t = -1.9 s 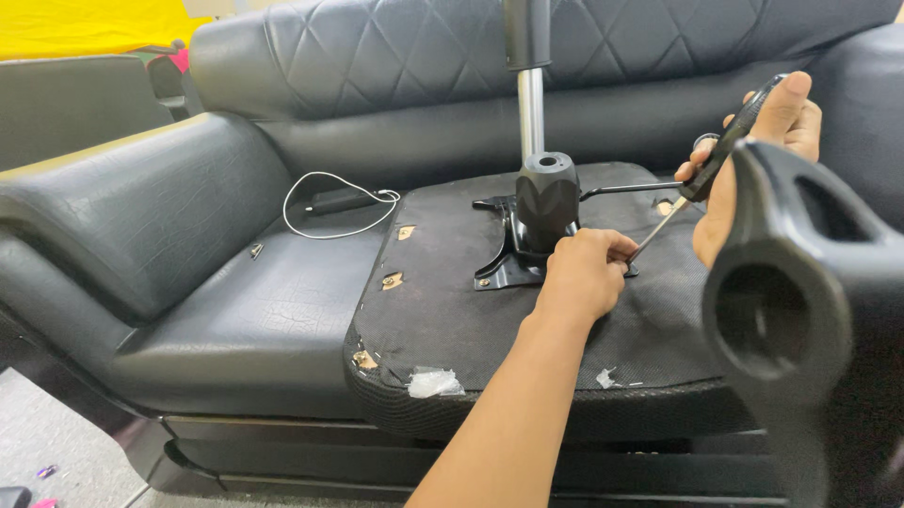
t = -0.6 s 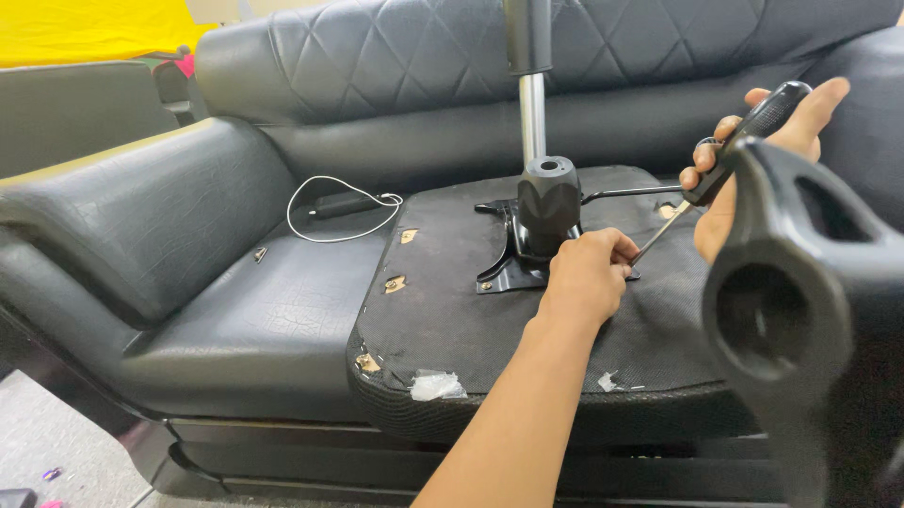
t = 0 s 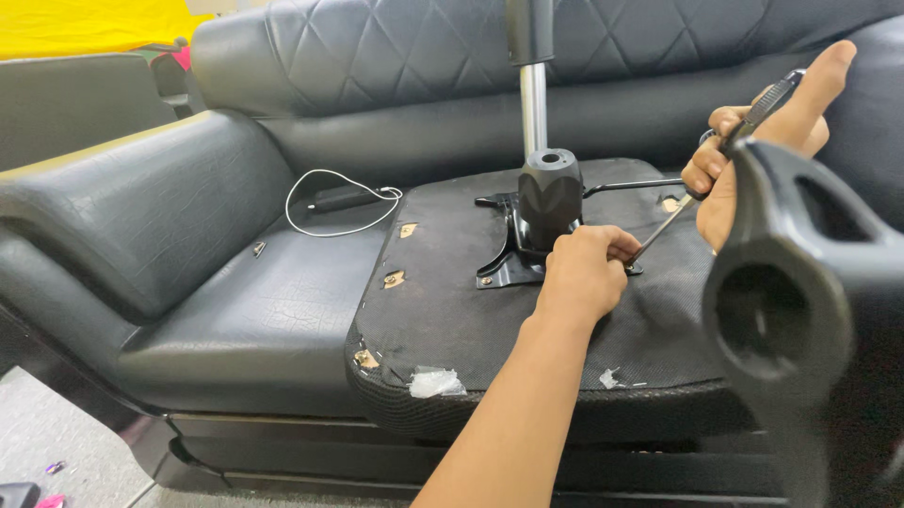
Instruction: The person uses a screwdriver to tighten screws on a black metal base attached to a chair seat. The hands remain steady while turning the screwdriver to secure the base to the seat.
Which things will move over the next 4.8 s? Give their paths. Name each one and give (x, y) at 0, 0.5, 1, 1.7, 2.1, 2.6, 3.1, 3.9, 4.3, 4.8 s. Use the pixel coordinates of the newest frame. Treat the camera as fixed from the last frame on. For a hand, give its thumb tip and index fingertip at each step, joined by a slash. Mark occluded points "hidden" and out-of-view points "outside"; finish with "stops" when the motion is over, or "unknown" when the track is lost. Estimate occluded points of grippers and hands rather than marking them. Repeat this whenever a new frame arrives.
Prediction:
black-handled screwdriver: (726, 151) (714, 160) (710, 164) (718, 163) (705, 158) (701, 171) (698, 159) (705, 161) (695, 157) (697, 159)
left hand: (608, 266)/(635, 247) (606, 267)/(631, 247) (606, 267)/(630, 247) (607, 266)/(632, 247) (606, 267)/(631, 248) (619, 266)/(630, 250) (622, 264)/(629, 248) (633, 269)/(630, 251) stops
right hand: (848, 81)/(749, 119) (846, 65)/(755, 99) (836, 66)/(753, 94) (835, 75)/(754, 97) (819, 74)/(732, 91) (786, 73)/(735, 120) (803, 59)/(733, 100) (827, 69)/(736, 103) (803, 63)/(744, 91) (778, 72)/(723, 98)

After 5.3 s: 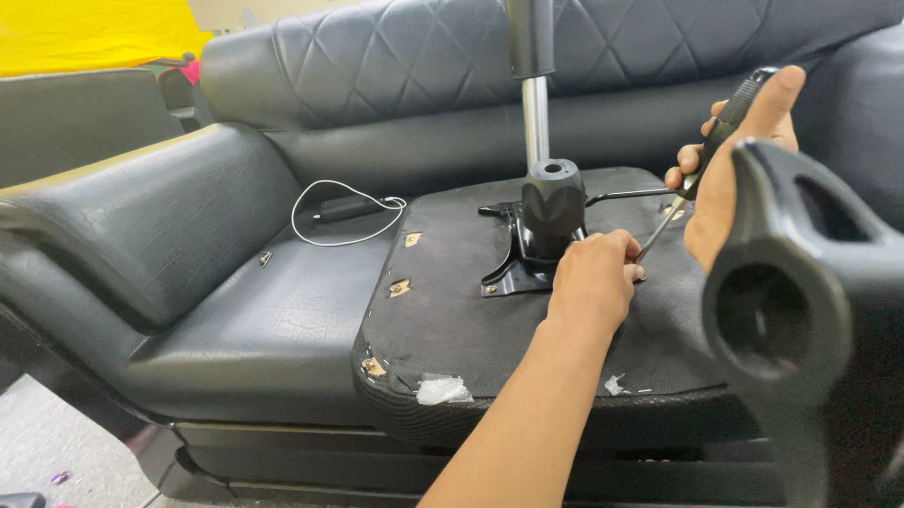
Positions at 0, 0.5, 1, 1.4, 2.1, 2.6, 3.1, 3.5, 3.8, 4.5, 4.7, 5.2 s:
black-handled screwdriver: (702, 165) (692, 160) (702, 161) (693, 162) (687, 159) (687, 162) (683, 161) (693, 164) (716, 176) (703, 153) (694, 160) (703, 155)
left hand: (641, 270)/(633, 253) (642, 266)/(627, 259) (638, 274)/(630, 266) (632, 268)/(624, 267) stops
right hand: (815, 79)/(727, 113) (780, 71)/(721, 103) (794, 73)/(731, 99) (777, 69)/(754, 62) (730, 80)/(747, 46) (750, 74)/(715, 78) (760, 91)/(713, 105) (766, 98)/(709, 118) (783, 109)/(716, 131) (785, 111)/(701, 143) (786, 111)/(700, 145) (809, 82)/(717, 143)

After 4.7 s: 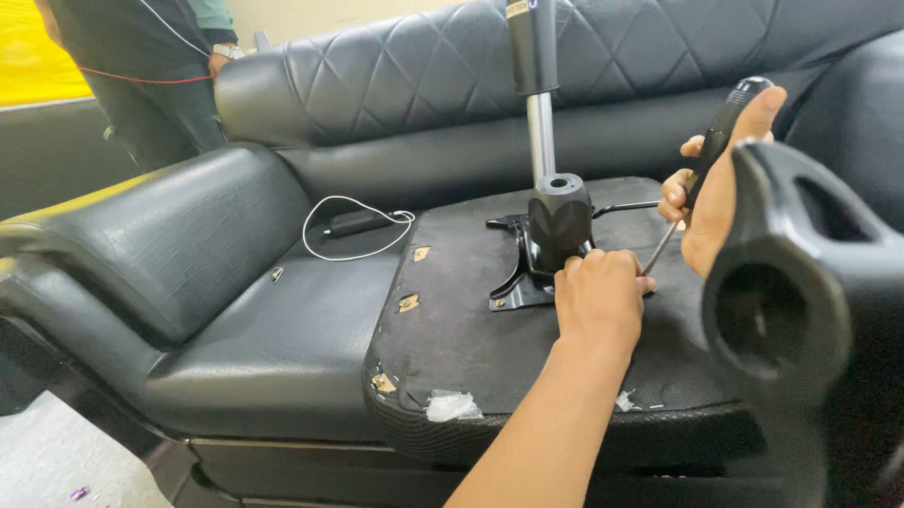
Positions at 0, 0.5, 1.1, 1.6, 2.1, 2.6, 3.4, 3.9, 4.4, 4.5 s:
black-handled screwdriver: (701, 174) (710, 168) (703, 175) (697, 179) (689, 177) (679, 180) (690, 174) (676, 175) stops
right hand: (793, 124)/(707, 157) (816, 95)/(724, 156) (777, 77)/(722, 132) (769, 78)/(721, 128) (751, 72)/(714, 126) (751, 92)/(711, 140) (756, 96)/(702, 135) (730, 94)/(679, 151) (690, 94)/(680, 156) (690, 95)/(681, 157)

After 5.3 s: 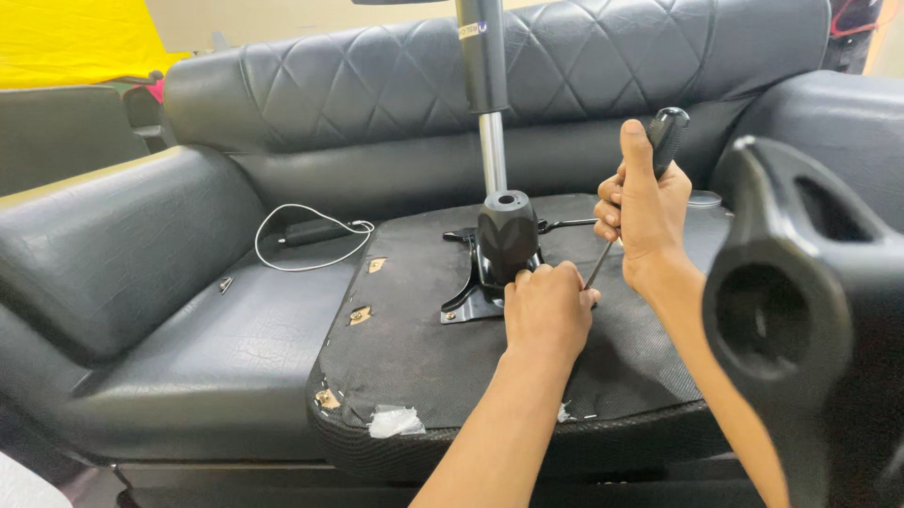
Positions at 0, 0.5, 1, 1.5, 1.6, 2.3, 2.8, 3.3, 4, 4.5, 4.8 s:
black-handled screwdriver: (629, 193) (625, 192) (619, 189) (618, 188) (616, 187) (619, 185) (626, 197) (623, 191) (612, 193) (618, 193) (603, 192)
right hand: (631, 121)/(629, 179) (628, 122)/(627, 178) (656, 112)/(627, 183) (655, 110)/(627, 184) (652, 111)/(625, 182) (652, 112)/(620, 175) (693, 127)/(627, 173) (681, 119)/(626, 183) (666, 117)/(615, 181) (646, 128)/(630, 164) (611, 134)/(635, 106)

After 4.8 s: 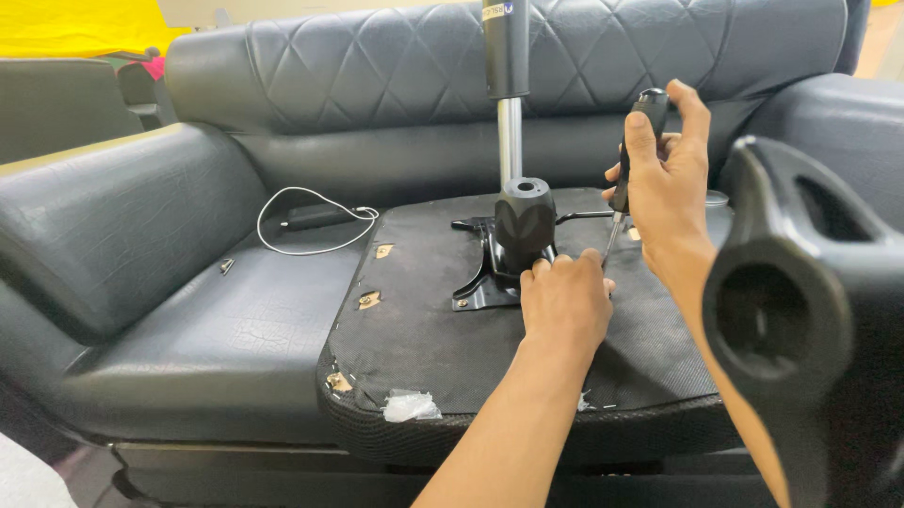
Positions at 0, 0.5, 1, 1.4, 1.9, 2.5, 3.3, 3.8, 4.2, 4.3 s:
black-handled screwdriver: (624, 182) (637, 189) (633, 185) (642, 178) (639, 182) (638, 182) (654, 179) (650, 174) (643, 185) (644, 184)
right hand: (637, 123)/(661, 96) (646, 105)/(673, 91) (674, 101)/(665, 80) (684, 96)/(670, 118) (700, 92)/(673, 124) (699, 92)/(664, 130) (745, 96)/(667, 138) (705, 92)/(674, 135) (703, 88)/(680, 117) (708, 86)/(680, 113)

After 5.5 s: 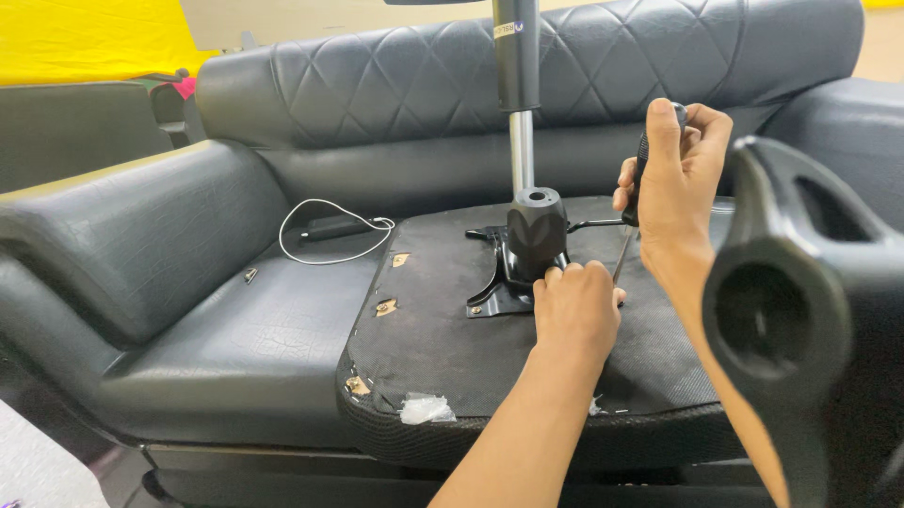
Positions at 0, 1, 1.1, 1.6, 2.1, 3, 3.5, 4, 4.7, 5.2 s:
black-handled screwdriver: (637, 190) (655, 193) (656, 193) (658, 188) (652, 187) (644, 190) (654, 189) stops
right hand: (666, 104)/(670, 116) (710, 104)/(665, 135) (714, 107)/(669, 133) (714, 96)/(667, 136) (735, 101)/(659, 144) (691, 115)/(672, 137) (719, 116)/(673, 142) (739, 101)/(655, 162) (717, 90)/(663, 138) (700, 85)/(682, 116)

